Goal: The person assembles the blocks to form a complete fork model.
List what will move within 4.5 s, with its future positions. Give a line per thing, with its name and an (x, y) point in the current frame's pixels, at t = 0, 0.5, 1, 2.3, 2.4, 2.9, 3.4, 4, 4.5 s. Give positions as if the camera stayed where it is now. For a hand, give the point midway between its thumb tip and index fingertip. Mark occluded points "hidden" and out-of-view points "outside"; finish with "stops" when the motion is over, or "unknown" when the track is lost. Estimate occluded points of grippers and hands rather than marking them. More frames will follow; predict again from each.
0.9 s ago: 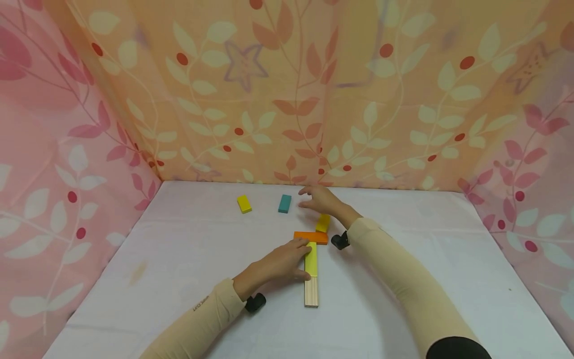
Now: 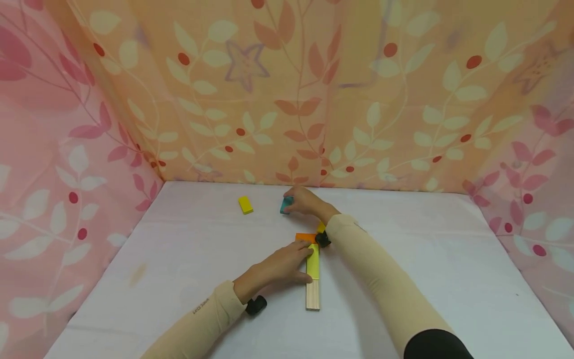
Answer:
teal block: (286, 204) (287, 204) (287, 203) (295, 195) (295, 195) (295, 194) (298, 193) (302, 194) (306, 199)
right hand: (282, 205) (282, 207) (283, 204) (290, 198) (291, 197) (289, 196) (291, 194) (297, 194) (303, 200)

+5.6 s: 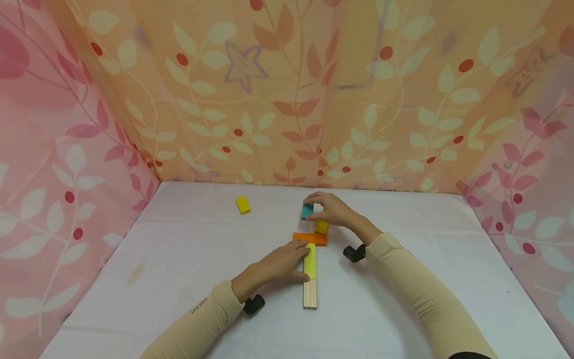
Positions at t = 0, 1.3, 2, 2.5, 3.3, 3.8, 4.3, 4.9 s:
teal block: (307, 210) (308, 223) stops
right hand: (303, 212) (304, 225) (305, 227) (305, 227) (306, 227) (306, 227) (307, 224) (315, 233)

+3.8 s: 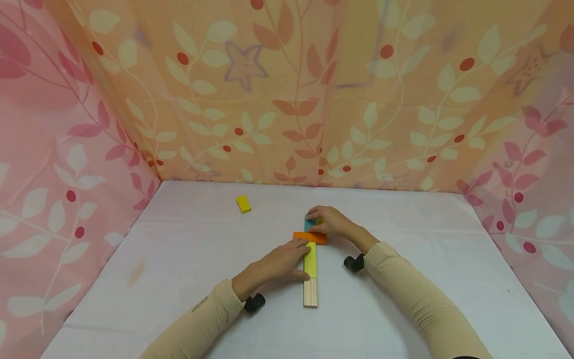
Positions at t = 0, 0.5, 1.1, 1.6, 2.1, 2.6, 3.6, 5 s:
left hand: (309, 266) (309, 266) (310, 267) (309, 266) (310, 266) (309, 266) (297, 253) (246, 196)
right hand: (306, 226) (308, 223) (315, 233) (316, 247) (312, 256) (311, 261) (309, 268) unknown

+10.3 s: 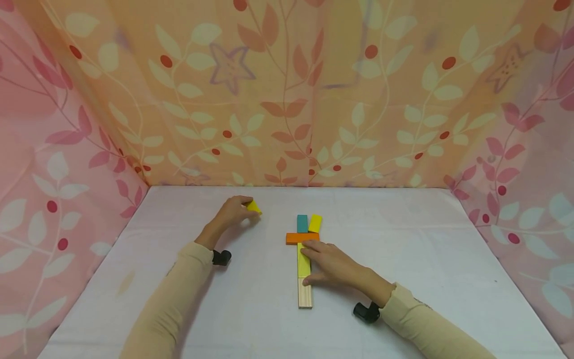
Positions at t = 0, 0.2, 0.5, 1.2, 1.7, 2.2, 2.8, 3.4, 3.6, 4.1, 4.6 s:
short yellow block: (254, 207) (257, 209) (264, 211) (276, 214) (284, 216) (288, 220) stops
left hand: (253, 207) (257, 208) (264, 211) (277, 215) (286, 217) (290, 221) stops

